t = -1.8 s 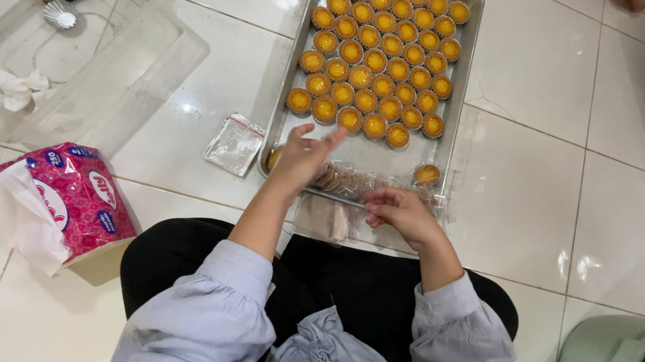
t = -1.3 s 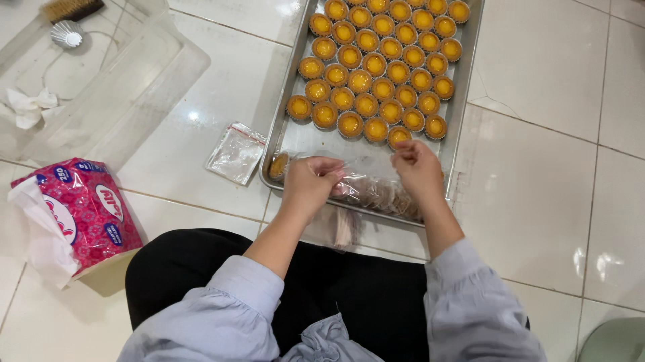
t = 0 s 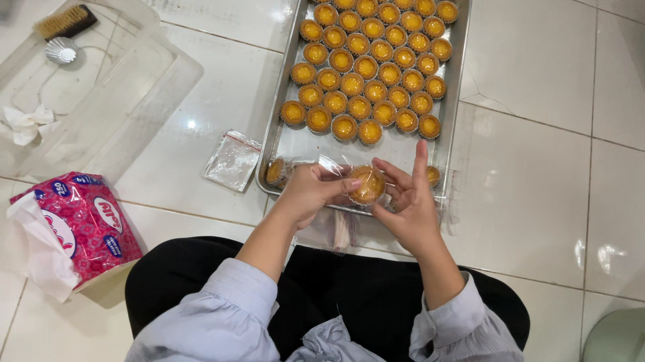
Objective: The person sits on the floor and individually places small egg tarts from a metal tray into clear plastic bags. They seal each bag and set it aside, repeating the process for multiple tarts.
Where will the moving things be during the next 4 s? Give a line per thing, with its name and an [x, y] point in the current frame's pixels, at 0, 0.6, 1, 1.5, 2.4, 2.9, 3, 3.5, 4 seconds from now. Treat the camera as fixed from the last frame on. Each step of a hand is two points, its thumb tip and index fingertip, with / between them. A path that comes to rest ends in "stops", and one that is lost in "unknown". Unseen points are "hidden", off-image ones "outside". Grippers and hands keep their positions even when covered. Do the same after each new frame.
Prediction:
small egg tart: [367, 185] [367, 185] [363, 185] [394, 167] [412, 175] stops
clear plastic bag: [355, 179] [370, 185] [367, 183] [400, 168] [410, 175] [421, 175] stops
clear plastic bag: hidden hidden hidden hidden hidden [325, 228] [325, 227] [341, 232] [348, 221]
left hand: [362, 182]/[357, 170] [365, 189]/[362, 164] [357, 169]/[364, 164] [329, 152]/[343, 156] [312, 142]/[327, 153] [294, 136]/[308, 141] [294, 136]/[307, 142] [296, 137]/[307, 144] [352, 165]/[313, 150]
right hand: [370, 208]/[429, 144] [395, 170]/[394, 173] [390, 178]/[391, 176] [428, 164]/[427, 164] [407, 181]/[409, 171] [340, 233]/[355, 235] [343, 228]/[352, 231] [356, 238]/[353, 217] [376, 210]/[374, 188]

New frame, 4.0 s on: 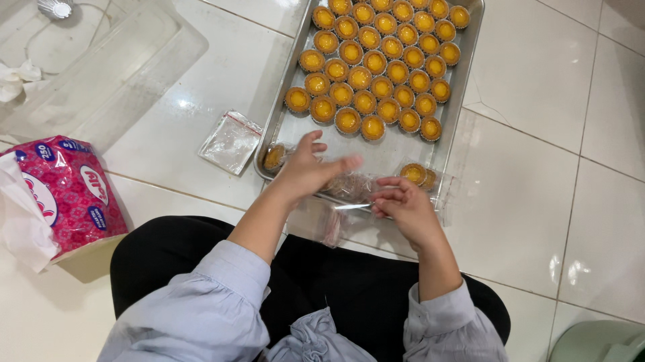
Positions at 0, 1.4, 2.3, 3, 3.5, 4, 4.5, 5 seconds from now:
small egg tart: [373, 128] [385, 168] [373, 188] [369, 185] [359, 180] [407, 157] [402, 168] [402, 168]
clear plastic bag: [348, 213] [349, 164] [364, 181] [368, 184] [367, 179] [413, 158] [407, 169] [407, 169]
left hand: [363, 155]/[320, 137] [344, 154]/[343, 145] [362, 176]/[359, 166] [366, 183]/[362, 165] [370, 159]/[370, 157] [315, 126]/[322, 136] [306, 122]/[317, 130] [303, 121]/[314, 128]
right hand: [377, 204]/[377, 183] [380, 189]/[429, 121] [373, 213]/[416, 134] [377, 208]/[415, 133] [400, 162]/[393, 162] [448, 149]/[448, 151] [428, 161]/[452, 154] [346, 221]/[348, 223]

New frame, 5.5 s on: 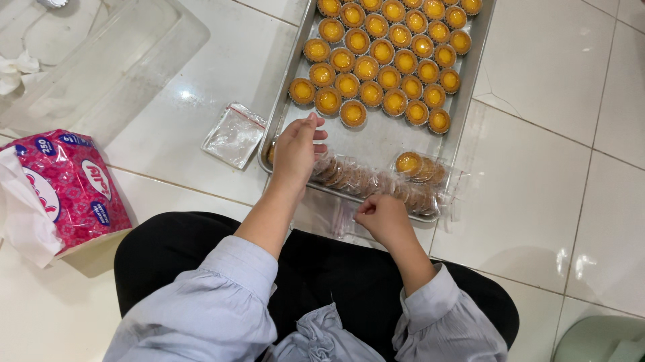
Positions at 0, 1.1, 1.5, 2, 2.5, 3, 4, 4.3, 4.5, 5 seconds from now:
small egg tart: [353, 114] [353, 114] [353, 114] [353, 114] [353, 114] [353, 114] [374, 143] [411, 175] [395, 183] [380, 185]
clear plastic bag: [333, 213] [362, 192] [353, 176] [360, 166] [372, 177] [363, 175] [354, 144] [379, 162] [379, 176] [383, 181]
left hand: [311, 115]/[323, 123] [356, 174]/[350, 163] [329, 148]/[330, 142] [337, 149]/[341, 143] [359, 166]/[357, 158] [365, 170]/[364, 152] [338, 136]/[337, 128] [365, 159]/[365, 149] [365, 167]/[367, 158] [369, 172]/[367, 163]
right hand: [357, 218]/[359, 214] [386, 184]/[397, 170] [377, 199]/[384, 182] [382, 180]/[381, 168] [381, 162]/[398, 147] [373, 164]/[386, 151] [370, 164]/[391, 100] [400, 197]/[464, 133] [390, 209]/[453, 129] [382, 207]/[438, 133]

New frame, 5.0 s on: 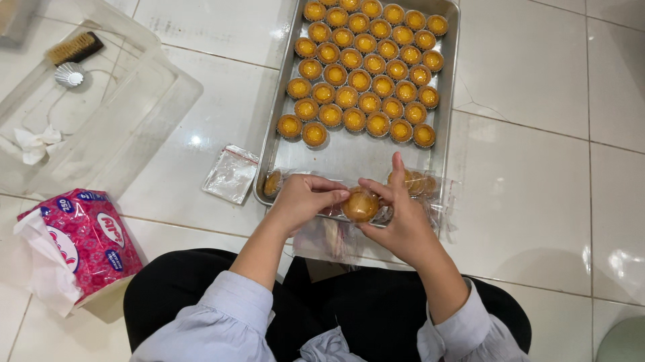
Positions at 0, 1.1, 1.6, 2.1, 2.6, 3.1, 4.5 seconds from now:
small egg tart: [360, 205] [350, 197] [400, 158] [383, 176] stops
clear plastic bag: [355, 202] [359, 195] [404, 159] [384, 175] stops
clear plastic bag: hidden hidden hidden hidden [323, 239] [332, 255] [346, 205]
left hand: [346, 195]/[345, 187] [350, 180]/[354, 172] [304, 150]/[308, 149] [291, 151]/[301, 150] [296, 156]/[304, 153] [296, 158]/[304, 155] [341, 196]/[339, 189]
right hand: [361, 226]/[401, 151] [391, 179]/[384, 180] [428, 156]/[427, 158] [379, 180]/[389, 188] [345, 253]/[354, 254] [352, 256]/[359, 255] [356, 197]/[354, 188]

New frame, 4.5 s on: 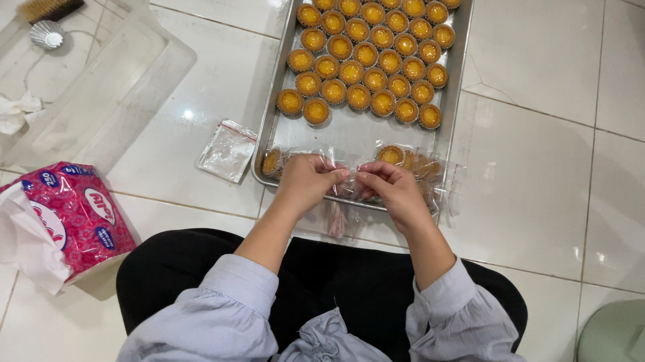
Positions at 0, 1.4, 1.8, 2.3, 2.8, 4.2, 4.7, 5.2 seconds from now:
small egg tart: [315, 112] [377, 172] [366, 184] [355, 167] [377, 145] [380, 150] stops
clear plastic bag: [350, 186] [334, 149] [351, 171] [361, 165] [383, 146] stops
clear plastic bag: hidden hidden hidden hidden hidden [363, 192] [352, 174] [318, 152]
left hand: [346, 177]/[344, 170] [318, 138]/[317, 123] [345, 159]/[344, 150] [356, 167]/[351, 145] [353, 161]/[324, 133] [309, 135]/[308, 127] [343, 162]/[343, 152] [295, 138]/[297, 132]
right hand: [360, 178]/[359, 169] [365, 196]/[419, 123] [361, 209]/[413, 124] [380, 172]/[379, 157] [422, 138]/[419, 141] [388, 202]/[384, 191] [368, 171]/[381, 149] [342, 129]/[344, 111]

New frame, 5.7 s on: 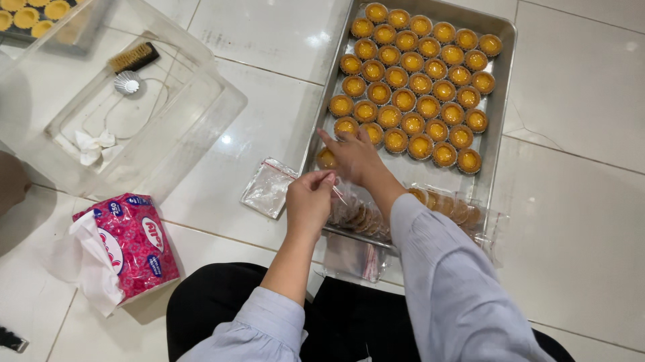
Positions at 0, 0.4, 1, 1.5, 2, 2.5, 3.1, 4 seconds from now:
small egg tart: [326, 158] [418, 218] [401, 223] [397, 219] [421, 203] [405, 195] stops
clear plastic bag: [345, 196] [380, 201] [393, 215] [401, 217] [426, 204] [410, 196] stops
clear plastic bag: hidden hidden hidden hidden hidden hidden [355, 260] [375, 251]
left hand: [334, 176]/[336, 173] [368, 195]/[367, 190] [386, 213]/[382, 202] [401, 216]/[397, 197] [385, 203]/[357, 177] [351, 186]/[341, 173] [350, 185]/[347, 174] [351, 185]/[348, 176]
right hand: [336, 170]/[319, 130] [417, 243]/[472, 181] [403, 245]/[463, 188] [425, 213]/[421, 207] [469, 193]/[464, 197] [432, 205]/[445, 194] [376, 259]/[389, 269] [402, 261]/[394, 245]

